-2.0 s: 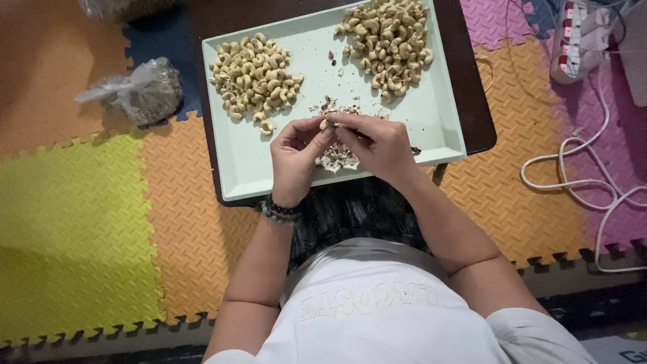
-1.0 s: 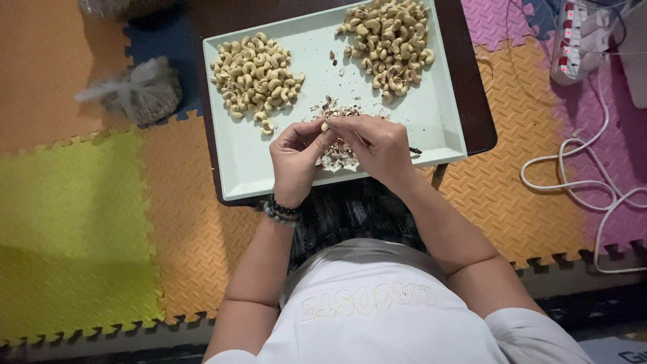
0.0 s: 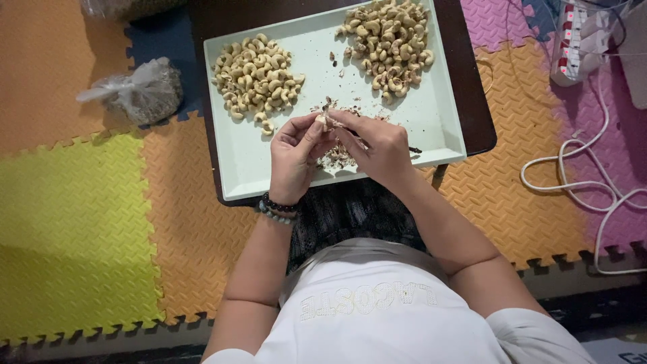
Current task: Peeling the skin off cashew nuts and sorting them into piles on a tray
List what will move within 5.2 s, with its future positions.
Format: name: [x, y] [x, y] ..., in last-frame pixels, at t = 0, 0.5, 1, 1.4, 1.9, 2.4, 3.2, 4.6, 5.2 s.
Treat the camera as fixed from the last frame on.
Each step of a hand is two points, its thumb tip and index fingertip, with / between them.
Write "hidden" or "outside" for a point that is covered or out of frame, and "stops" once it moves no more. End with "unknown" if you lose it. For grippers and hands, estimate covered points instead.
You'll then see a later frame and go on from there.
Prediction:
left hand: [317, 123]/[318, 117] [321, 124]/[323, 117] [321, 125]/[327, 114] [315, 124]/[322, 115] [327, 129]/[325, 107] [325, 127]/[322, 110] [323, 127]/[320, 116] [330, 128]/[325, 114] [330, 128]/[325, 114]

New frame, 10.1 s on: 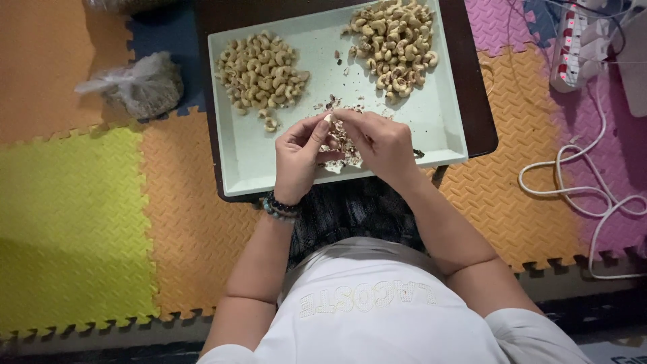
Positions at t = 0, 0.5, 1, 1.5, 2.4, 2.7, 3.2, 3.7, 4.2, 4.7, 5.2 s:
small black-handled knife: [419, 154] [435, 152] [434, 149] [433, 151] [417, 152] [418, 152] [417, 153] [416, 154] [414, 154] stops
pale cashew nut: [328, 119] [283, 75] hidden hidden hidden hidden hidden hidden hidden hidden hidden
cashew nut: [353, 52] [353, 52] [348, 75] [343, 98] [323, 121] [326, 122] [330, 122] [322, 119] stops
left hand: [325, 123]/[329, 116] [282, 77]/[281, 68] [358, 49]/[360, 36] [337, 104]/[342, 93] [321, 124]/[322, 115] [324, 126]/[325, 118] [324, 125]/[325, 118] [319, 121]/[320, 108] [328, 129]/[320, 116] [321, 124]/[316, 112] [324, 125]/[322, 113]
right hand: [345, 121]/[334, 112] [359, 121]/[350, 111] [359, 125]/[349, 113] [365, 110]/[358, 97] [338, 127]/[329, 121] [339, 129]/[330, 124] [342, 126]/[333, 123] [340, 129]/[332, 115] [338, 127]/[329, 121] [334, 128]/[326, 115] [334, 127]/[328, 120]

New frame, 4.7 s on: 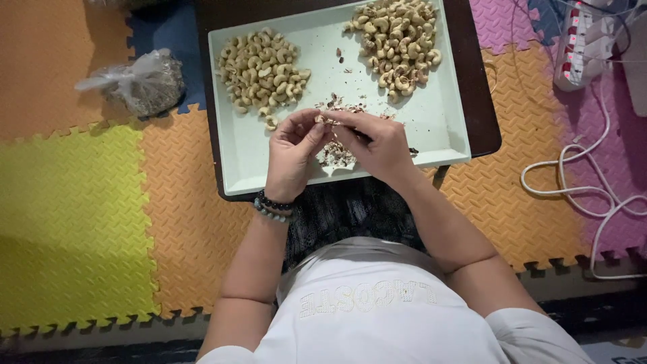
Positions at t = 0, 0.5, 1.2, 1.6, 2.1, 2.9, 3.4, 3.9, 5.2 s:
small black-handled knife: [412, 151] [413, 150] [414, 151] [414, 152] [417, 152] [451, 141] [450, 139] [416, 136] [411, 140]
cashew nut: [349, 26] [349, 26] [349, 26] [349, 26] [349, 26] [349, 26] [341, 29] [315, 108] [324, 117]
left hand: [322, 124]/[317, 111] [325, 124]/[323, 112] [325, 125]/[321, 112] [328, 125]/[324, 111] [315, 119]/[322, 110] [324, 27]/[333, 23] [340, 35]/[344, 28] [309, 108]/[309, 101] [323, 126]/[317, 110]
right hand: [335, 127]/[327, 115] [334, 126]/[329, 119] [336, 126]/[329, 117] [340, 120]/[333, 113] [346, 116]/[337, 111] [380, 109]/[372, 97] [378, 110]/[371, 92] [341, 105]/[332, 98] [336, 121]/[327, 111]

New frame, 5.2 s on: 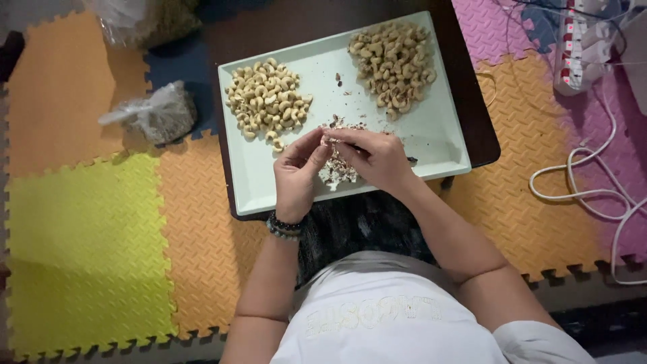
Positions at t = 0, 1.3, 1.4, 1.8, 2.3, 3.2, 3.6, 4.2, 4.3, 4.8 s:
left hand: [325, 147]/[319, 131] [318, 140]/[323, 134] [316, 138]/[320, 131] [325, 143]/[321, 127] [328, 144]/[324, 131] [335, 147]/[325, 134] [331, 145]/[322, 139] [332, 148]/[324, 141] stops

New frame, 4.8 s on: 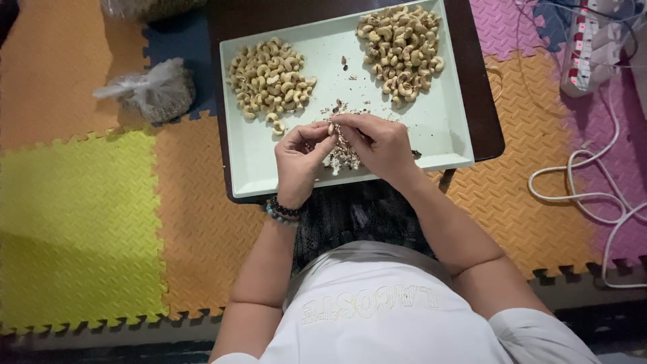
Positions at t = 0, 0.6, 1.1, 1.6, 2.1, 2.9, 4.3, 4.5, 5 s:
left hand: [337, 137]/[328, 131] [336, 136]/[326, 132] [330, 131]/[327, 117] [332, 132]/[329, 118] [331, 130]/[332, 123] [318, 122]/[325, 116] [327, 131]/[321, 112] stops

